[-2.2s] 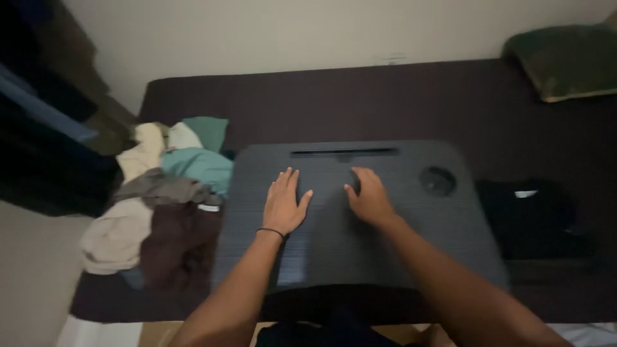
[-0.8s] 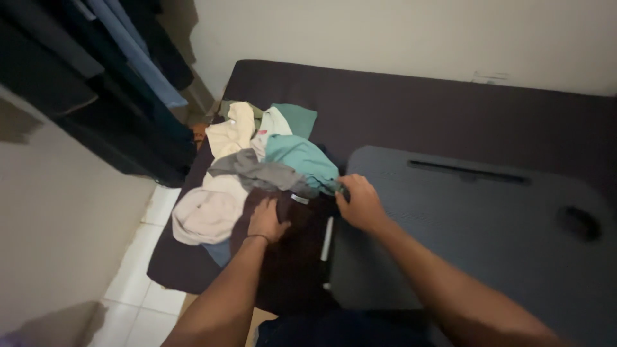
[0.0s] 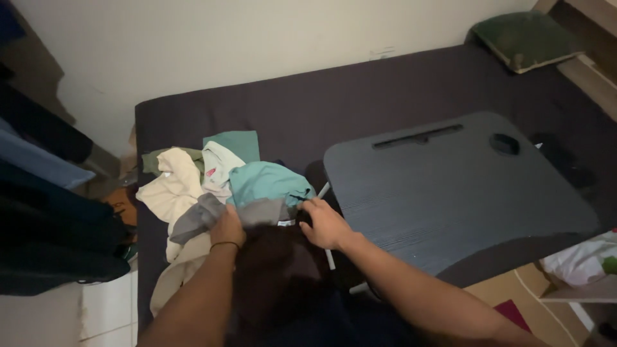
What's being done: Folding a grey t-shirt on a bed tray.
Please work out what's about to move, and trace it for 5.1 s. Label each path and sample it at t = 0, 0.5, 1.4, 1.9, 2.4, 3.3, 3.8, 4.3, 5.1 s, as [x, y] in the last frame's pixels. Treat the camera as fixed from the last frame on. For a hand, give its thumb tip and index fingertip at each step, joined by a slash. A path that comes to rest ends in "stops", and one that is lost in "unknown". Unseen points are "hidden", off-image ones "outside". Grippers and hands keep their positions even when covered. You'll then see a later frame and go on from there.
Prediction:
grey t-shirt: [236, 215] [272, 202] [468, 187] [515, 150] [485, 165] [496, 120] [500, 122] [477, 111] [463, 174]
left hand: [235, 222]/[232, 213] [293, 168]/[288, 165] [446, 156]/[447, 150] [467, 152]/[439, 147] [453, 141]/[434, 153] [400, 108]/[380, 88] [407, 103]/[389, 95] [361, 57]/[353, 41] [405, 224]/[365, 229]
right hand: [301, 225]/[300, 206] [291, 209]/[305, 187] [491, 132]/[489, 124] [550, 129]/[547, 120] [548, 117]/[544, 107] [612, 60]/[611, 54] [603, 69]/[596, 61] [571, 72]/[557, 60] [533, 183]/[515, 176]

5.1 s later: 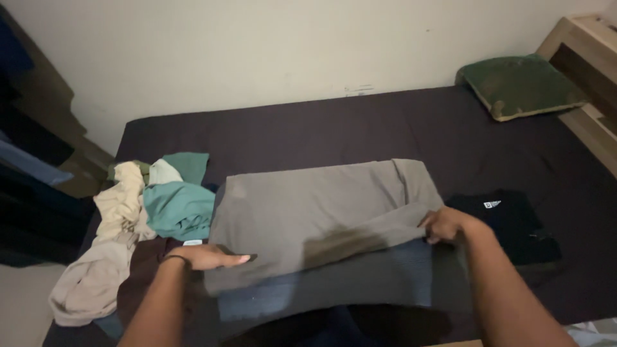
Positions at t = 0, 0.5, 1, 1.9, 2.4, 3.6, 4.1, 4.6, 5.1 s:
grey t-shirt: [323, 220] [321, 222] [316, 227] [328, 246] [324, 246] [319, 248] [317, 249] [322, 247] [325, 247]
left hand: [245, 262]/[227, 262] [266, 249]/[251, 222] [277, 288]/[256, 237] [246, 272]/[226, 249] [228, 257]/[190, 252] [206, 319]/[189, 325] [196, 302]/[182, 309] [250, 243]/[232, 222] [246, 252]/[220, 231]
right hand: [430, 238]/[418, 229] [408, 219]/[421, 205] [422, 244]/[414, 233] [409, 237]/[428, 216] [420, 232]/[444, 215] [442, 235]/[460, 244] [445, 235]/[460, 245] [390, 231]/[404, 209] [417, 240]/[432, 218]

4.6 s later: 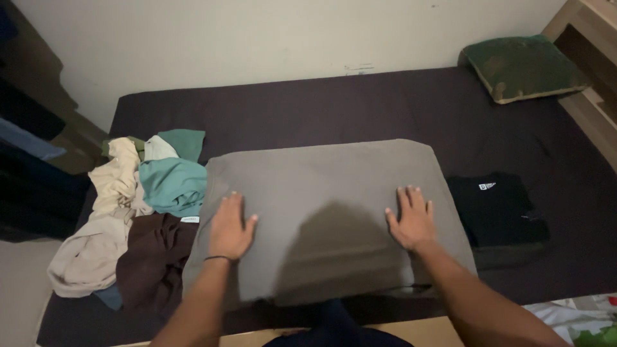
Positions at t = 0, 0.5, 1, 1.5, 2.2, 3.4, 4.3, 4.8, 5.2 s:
left hand: [251, 216]/[233, 194] [247, 225]/[221, 203] [218, 259]/[200, 266] [215, 254]/[197, 267] [210, 249]/[198, 254] [203, 274]/[207, 270] [202, 265]/[202, 266] [189, 279]/[182, 299] [205, 296]/[193, 304]
right hand: [391, 209]/[407, 187] [417, 218]/[434, 197] [428, 236]/[449, 214] [437, 232]/[469, 235] [444, 231]/[461, 236] [434, 226]/[448, 227] [437, 255]/[451, 255] [460, 253]/[460, 264] [463, 235]/[458, 254]

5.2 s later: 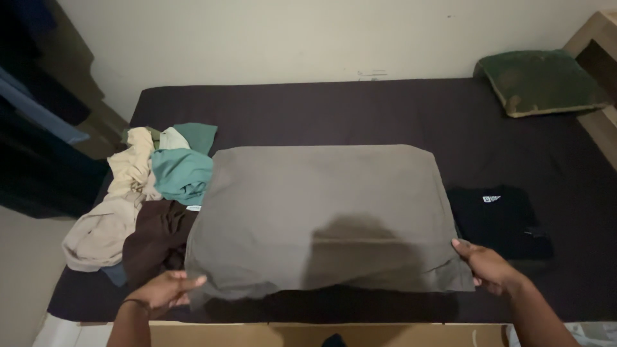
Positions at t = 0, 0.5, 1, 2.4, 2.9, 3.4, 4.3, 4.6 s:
grey t-shirt: [326, 220] [324, 212] [323, 212] [320, 188] [331, 190] [333, 188] [325, 186] [327, 187]
left hand: [201, 279]/[190, 287] [194, 243]/[196, 246] [195, 236]/[193, 257] [210, 220]/[201, 220] [216, 225]/[204, 226] [248, 213]/[221, 210] [226, 183]/[200, 182] [223, 206]/[212, 206]
right hand: [454, 239]/[450, 258] [451, 233]/[455, 240] [458, 235]/[452, 243] [440, 219]/[448, 207] [438, 224]/[457, 207] [404, 213]/[417, 203] [390, 202]/[399, 186] [393, 205]/[410, 185]

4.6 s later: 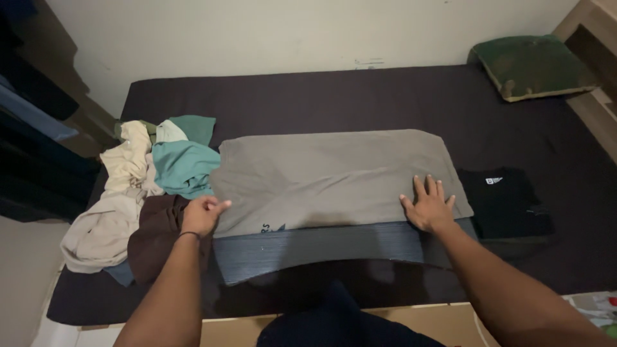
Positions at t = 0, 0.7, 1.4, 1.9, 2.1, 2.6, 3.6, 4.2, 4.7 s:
grey t-shirt: [335, 181] [329, 182] [332, 184] [335, 178] [331, 181] [331, 185] [327, 186] [333, 197] [331, 203]
left hand: [229, 205]/[217, 205] [203, 201]/[199, 210] [259, 190]/[251, 184] [266, 197]/[252, 177] [282, 194]/[270, 169] [280, 210]/[258, 185] [207, 211]/[198, 227] [215, 239]/[193, 242] [213, 212]/[190, 204]
right hand: [402, 197]/[417, 177] [429, 198]/[452, 186] [391, 196]/[407, 173] [390, 195]/[406, 174] [376, 185]/[390, 170] [378, 203]/[394, 174] [439, 196]/[463, 188] [463, 210]/[470, 219] [444, 199]/[462, 183]

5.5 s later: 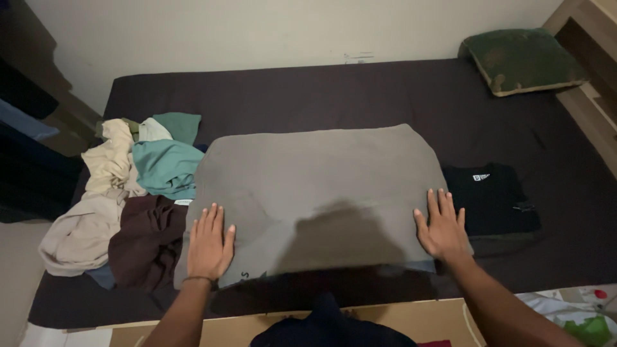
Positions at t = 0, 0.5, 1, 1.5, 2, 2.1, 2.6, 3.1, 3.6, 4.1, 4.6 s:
grey t-shirt: [320, 202] [318, 200] [315, 200] [313, 193] [312, 192] [311, 192] [322, 192] [320, 194] [323, 195] [326, 196] [320, 198]
left hand: [232, 228]/[219, 208] [248, 204]/[233, 183] [245, 192]/[244, 186] [243, 195]/[239, 177] [233, 178]/[233, 170] [239, 183]/[236, 172] [252, 188]/[239, 173] [242, 179]/[234, 166] [242, 204]/[226, 182] [246, 190]/[250, 176] [259, 194]/[252, 186]
right hand: [417, 213]/[433, 189] [393, 196]/[407, 175] [391, 197]/[407, 176] [390, 203]/[409, 184] [392, 202]/[410, 184] [393, 199]/[409, 179] [401, 197]/[412, 175] [404, 202]/[415, 181] [417, 197]/[434, 177] [416, 193]/[407, 184] [429, 192]/[427, 188]

